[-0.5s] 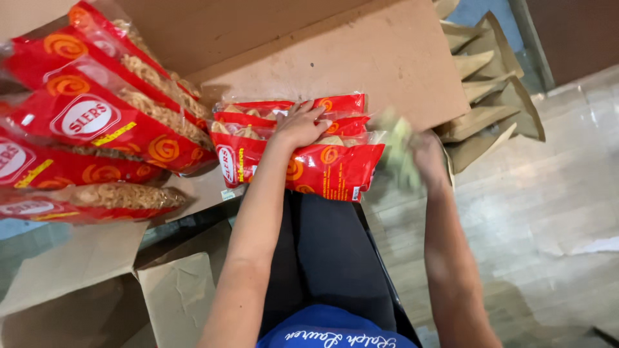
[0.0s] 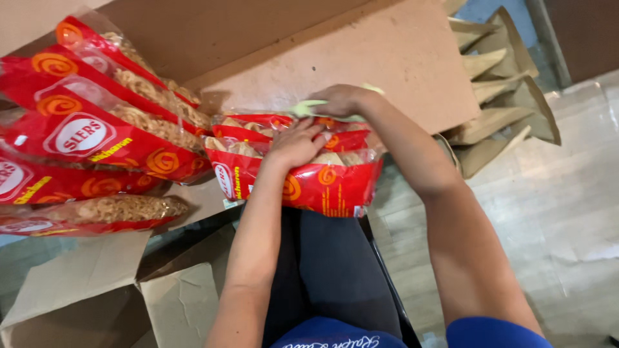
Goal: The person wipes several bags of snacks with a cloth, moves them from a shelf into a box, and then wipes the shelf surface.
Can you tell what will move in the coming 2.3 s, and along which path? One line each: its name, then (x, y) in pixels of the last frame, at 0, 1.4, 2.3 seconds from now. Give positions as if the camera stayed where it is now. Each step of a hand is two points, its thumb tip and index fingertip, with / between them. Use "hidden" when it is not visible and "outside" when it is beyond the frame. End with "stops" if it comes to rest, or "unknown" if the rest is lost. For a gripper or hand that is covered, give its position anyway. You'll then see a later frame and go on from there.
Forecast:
light green cloth: (324, 106) (317, 183) (232, 122)
bunch of red snack bags: (295, 164) (254, 187) (286, 161)
left hand: (330, 137)/(329, 129) (336, 199)/(315, 144) (258, 130)/(260, 123)
right hand: (302, 116)/(296, 107) (361, 184)/(348, 156) (332, 159)/(329, 143)

